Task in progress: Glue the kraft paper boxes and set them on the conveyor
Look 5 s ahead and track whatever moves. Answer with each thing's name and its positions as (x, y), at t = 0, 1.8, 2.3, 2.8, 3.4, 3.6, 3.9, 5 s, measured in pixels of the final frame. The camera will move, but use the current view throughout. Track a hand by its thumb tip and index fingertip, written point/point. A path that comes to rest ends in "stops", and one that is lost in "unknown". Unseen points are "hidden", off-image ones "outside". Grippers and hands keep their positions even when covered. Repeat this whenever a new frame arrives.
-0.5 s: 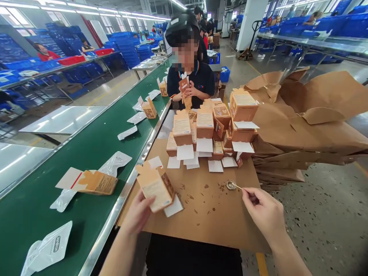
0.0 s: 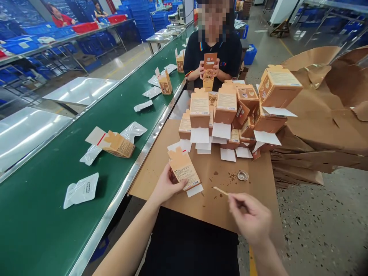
cotton swab: (222, 192) hidden hidden (262, 191) (249, 179) (249, 182) (207, 199) (227, 203)
kraft paper box: (184, 169) (155, 114) stops
kraft paper box: hidden (179, 118) (179, 118) (153, 142) (184, 174) (185, 176) (186, 169) (187, 183)
left hand: (188, 181)/(181, 166) (97, 197)/(66, 202) (175, 105)/(171, 107) (147, 140)/(152, 138) (188, 182)/(182, 168) (189, 182)/(183, 167) (188, 170)/(185, 163) (191, 199)/(191, 180)

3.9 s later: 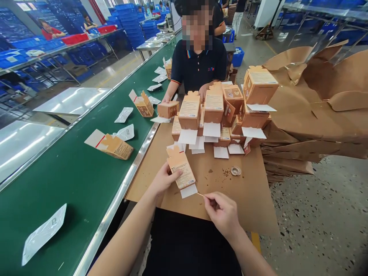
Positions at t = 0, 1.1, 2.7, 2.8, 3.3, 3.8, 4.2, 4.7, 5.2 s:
cotton swab: (203, 196) (223, 198) (228, 197) (229, 197) (241, 173) (224, 184) (194, 192) (201, 184) (239, 173)
kraft paper box: (181, 169) (183, 183) hidden (170, 186) (173, 175) (173, 170) (172, 170) (172, 172) (175, 181)
left hand: (183, 169)/(180, 163) (188, 198)/(187, 179) unknown
right hand: (207, 196)/(202, 203) (232, 203)/(228, 207) (237, 202)/(235, 206) (238, 202)/(236, 206) (247, 175)/(244, 180) (231, 188)/(227, 191) (196, 191)/(192, 198) (213, 188)/(208, 192) (241, 174)/(239, 178)

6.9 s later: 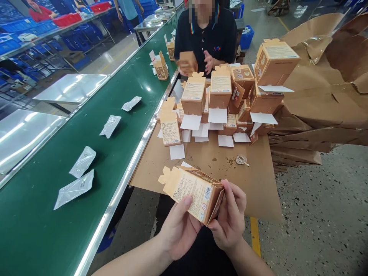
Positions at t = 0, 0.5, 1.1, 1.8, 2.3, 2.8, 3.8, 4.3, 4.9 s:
cotton swab: (244, 162) (244, 162) (244, 162) (244, 162) (244, 162) (244, 162) (244, 161) (248, 161) (202, 176)
kraft paper box: (194, 193) (197, 201) (192, 204) (41, 229) (45, 190) (102, 134) stops
kraft paper box: (170, 126) (170, 126) (170, 126) (170, 126) (170, 126) (170, 126) (171, 158) stops
left hand: (190, 194)/(201, 177) (190, 202)/(200, 181) (191, 207)/(193, 184) (145, 196)/(149, 180) (102, 184)/(79, 182) (155, 143)/(153, 141) (173, 167)/(167, 158) (177, 164)/(167, 157) (178, 166)/(171, 159)
right hand: (211, 224)/(229, 183) (222, 226)/(240, 199) (222, 222)/(220, 207) (168, 212)/(150, 193) (186, 213)/(177, 212) (268, 175)/(271, 172) (247, 161)/(245, 164) (252, 164)/(250, 168) (205, 174)/(202, 180)

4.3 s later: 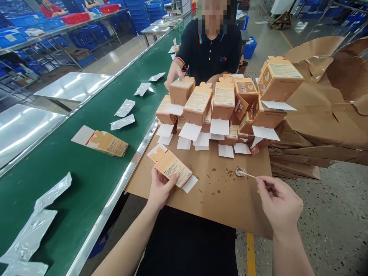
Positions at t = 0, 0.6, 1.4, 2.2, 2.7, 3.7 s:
cotton swab: (248, 175) (200, 186) (213, 196) (232, 193) (245, 191) (201, 191)
kraft paper box: (173, 167) (171, 168) (183, 181) outside stops
kraft paper box: (166, 110) (166, 110) (166, 110) (166, 110) (160, 104) (179, 167)
left hand: (177, 173)/(166, 164) (177, 175)/(170, 166) (188, 187)/(176, 175) (107, 156)/(97, 153) (162, 101)/(160, 104) (186, 174)/(175, 164)
right hand: (253, 179)/(250, 182) (204, 185)/(200, 191) (224, 198)/(221, 205) unknown

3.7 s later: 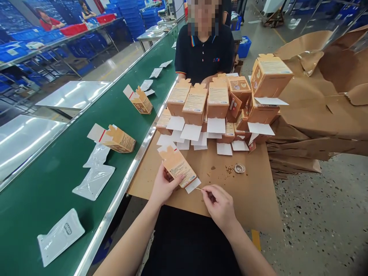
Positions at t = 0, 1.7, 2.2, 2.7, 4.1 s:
cotton swab: (201, 189) (214, 181) (232, 182) (254, 182) (198, 191)
kraft paper box: (178, 166) (75, 184) (118, 100) stops
kraft paper box: (179, 96) (179, 96) (179, 96) (156, 83) (177, 169)
left hand: (186, 174)/(175, 165) (105, 181)/(76, 184) unknown
right hand: (205, 189)/(201, 196) (223, 185)/(225, 188) unknown

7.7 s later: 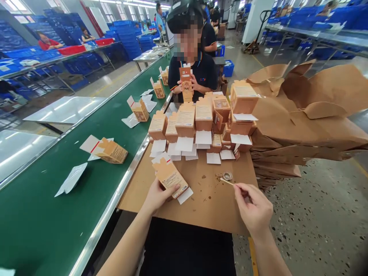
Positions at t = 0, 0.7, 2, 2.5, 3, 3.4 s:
cotton swab: (228, 182) (202, 199) (202, 199) (224, 190) (238, 181) (231, 177)
kraft paper box: (171, 176) (174, 184) (74, 188) (65, 171) stops
kraft paper box: hidden hidden (168, 115) (168, 115) (130, 110) (165, 182)
left hand: (179, 185)/(171, 178) (184, 195)/(174, 182) (104, 187)/(76, 186) (143, 122)/(142, 124) (134, 117)/(140, 116) (172, 191)/(163, 177)
right hand: (232, 186)/(229, 190) (211, 201)/(207, 207) (210, 201)/(212, 205) (232, 194)/(232, 199) (250, 188)/(246, 191) (237, 177)/(234, 183)

